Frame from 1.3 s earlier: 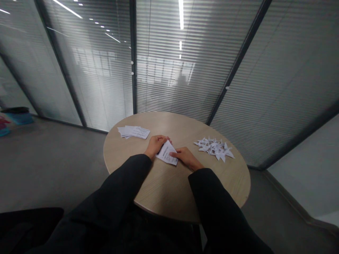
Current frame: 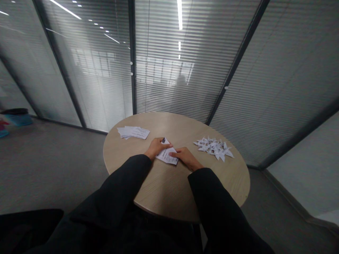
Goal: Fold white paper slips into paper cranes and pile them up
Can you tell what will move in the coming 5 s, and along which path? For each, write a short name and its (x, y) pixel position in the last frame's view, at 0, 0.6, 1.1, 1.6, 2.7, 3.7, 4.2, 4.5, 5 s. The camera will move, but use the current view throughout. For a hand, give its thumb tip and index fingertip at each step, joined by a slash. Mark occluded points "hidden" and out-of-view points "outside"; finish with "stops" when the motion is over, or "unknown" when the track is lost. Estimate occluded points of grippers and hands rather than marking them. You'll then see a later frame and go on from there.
white printed paper slip: (167, 153) (167, 154) (167, 154) (167, 152) (166, 151) (166, 149) (171, 147) (174, 148) (171, 155)
left hand: (173, 146)/(169, 145) (171, 146)/(168, 145) (171, 146)/(169, 145) (173, 144)/(169, 141) (164, 135)/(164, 133) (165, 135)/(163, 140) (165, 135)/(164, 141) stops
right hand: (168, 154)/(168, 156) (170, 149)/(170, 153) (172, 149)/(171, 153) (173, 148)/(170, 150) (172, 148)/(171, 151) (174, 147)/(173, 150) (180, 143)/(179, 146) (183, 142)/(181, 145) (178, 144)/(178, 148)

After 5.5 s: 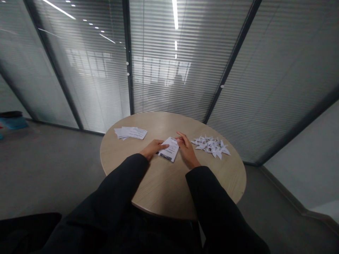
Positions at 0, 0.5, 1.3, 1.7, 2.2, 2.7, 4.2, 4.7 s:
white printed paper slip: (169, 150) (166, 143) (169, 145) stops
left hand: (171, 146)/(171, 148) (167, 141)/(166, 143) (171, 147)/(171, 147) (174, 150)/(174, 147) (173, 150)/(172, 148) (173, 148)/(172, 150) (168, 140)/(164, 137) (165, 136)/(163, 136)
right hand: (178, 140)/(176, 132) (169, 152)/(166, 149) (171, 146)/(173, 146) (172, 145)/(176, 144) (172, 145)/(179, 140) (172, 144)/(179, 138) (171, 146)/(174, 141) (170, 148)/(172, 145)

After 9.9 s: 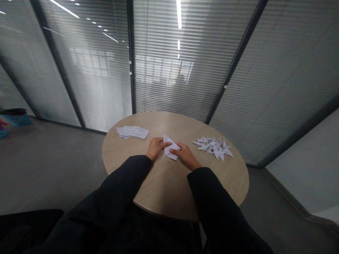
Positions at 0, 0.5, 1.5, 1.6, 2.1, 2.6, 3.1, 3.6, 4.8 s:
white printed paper slip: (171, 147) (172, 146) (175, 142) (176, 142) (175, 143) (173, 144) (172, 147) stops
right hand: (170, 150)/(172, 149) (171, 149)/(174, 146) (173, 145)/(177, 143) (174, 145)/(177, 142) (172, 146)/(175, 143) (171, 149)/(171, 145) (169, 152)/(170, 152) stops

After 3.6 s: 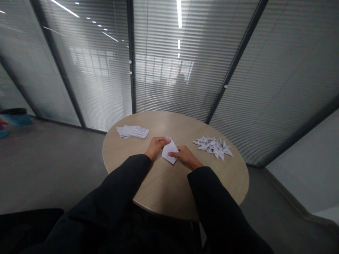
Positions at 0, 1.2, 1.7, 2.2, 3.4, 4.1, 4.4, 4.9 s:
white printed paper slip: (169, 150) (171, 148) (171, 147) (173, 145) (173, 139) (172, 139) (170, 142) (173, 147)
left hand: (172, 141)/(171, 143) (172, 139)/(170, 146) (172, 141)/(170, 145) (172, 142)/(170, 146) (171, 143)/(169, 138) (168, 142)/(168, 132) (166, 138)/(168, 141) (172, 143)/(172, 145)
right hand: (168, 155)/(168, 154) (169, 153)/(169, 153) (169, 152)/(169, 152) (170, 149)/(170, 149) (178, 141)/(177, 145) (175, 142)/(173, 146) (173, 144)/(176, 138) (170, 149)/(177, 134)

